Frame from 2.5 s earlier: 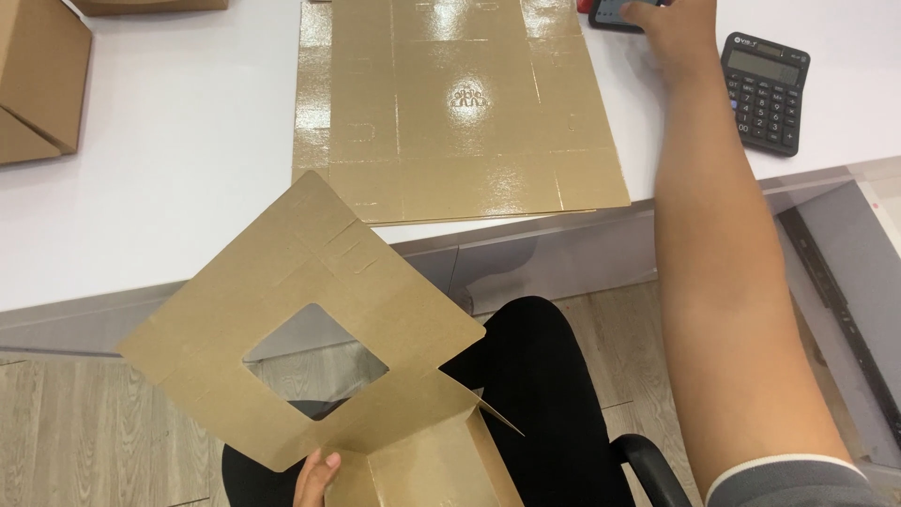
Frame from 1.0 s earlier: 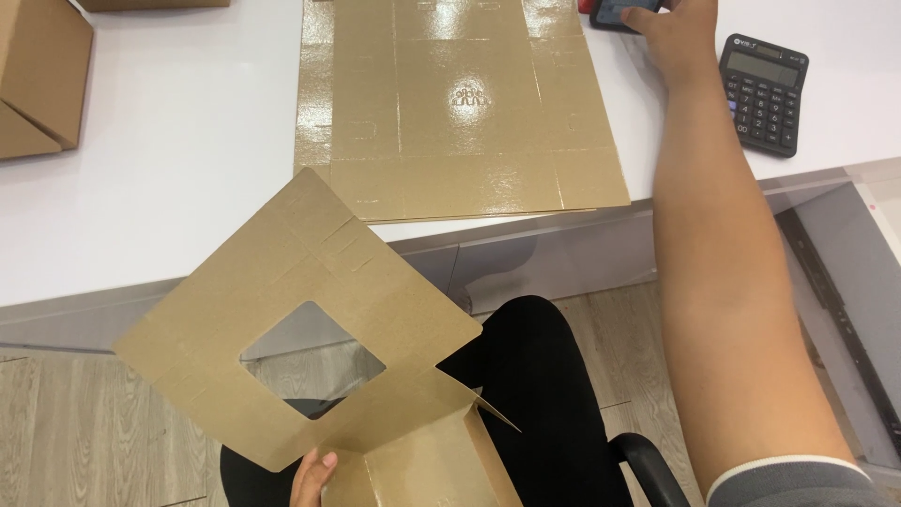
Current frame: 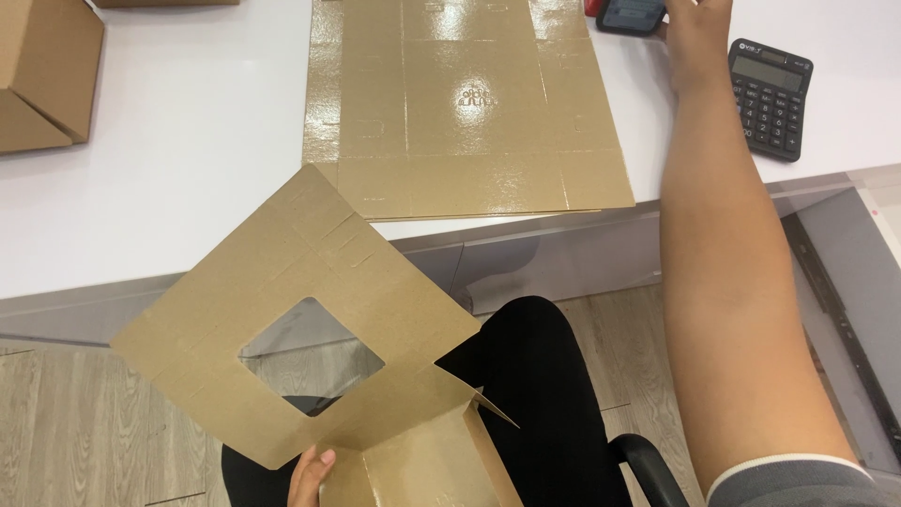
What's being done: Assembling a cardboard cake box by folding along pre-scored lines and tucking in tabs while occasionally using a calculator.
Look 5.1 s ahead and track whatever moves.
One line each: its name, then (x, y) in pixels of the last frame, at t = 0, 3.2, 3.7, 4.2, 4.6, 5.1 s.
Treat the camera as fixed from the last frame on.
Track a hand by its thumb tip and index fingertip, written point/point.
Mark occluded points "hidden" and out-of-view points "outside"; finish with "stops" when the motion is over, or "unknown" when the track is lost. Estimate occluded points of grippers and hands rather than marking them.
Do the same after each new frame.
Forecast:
brown cardboard cake box with open window lid: (363, 399) (363, 398) (362, 399) (361, 401) (363, 384) (396, 208)
left hand: (328, 447)/(335, 436) (329, 449)/(339, 430) (328, 449)/(339, 434) (328, 452)/(335, 433) (325, 456)/(329, 436) (279, 209)/(292, 225)

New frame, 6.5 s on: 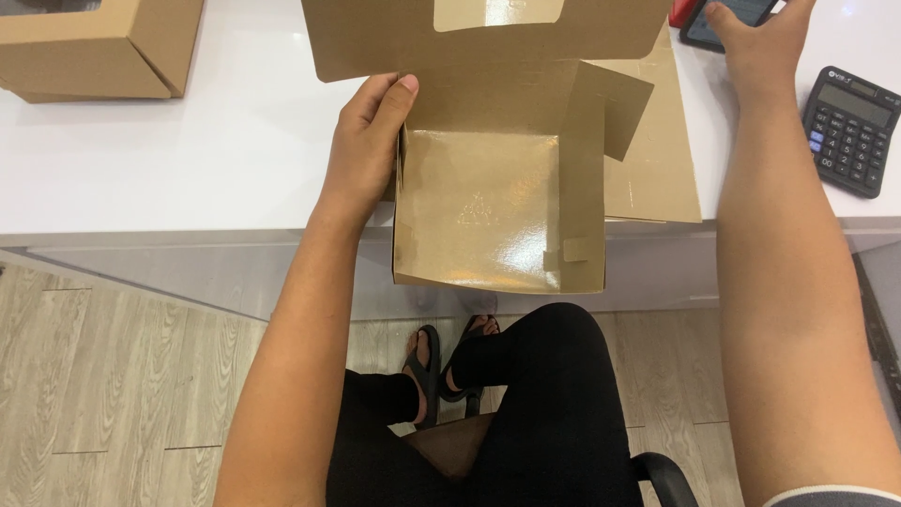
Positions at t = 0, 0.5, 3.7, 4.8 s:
left hand: (409, 81)/(422, 101) (409, 80)/(408, 114) (408, 83)/(399, 116) (404, 80)/(410, 103)
right hand: (712, 5)/outside (714, 29)/outside (697, 39)/(738, 0) (761, 37)/outside

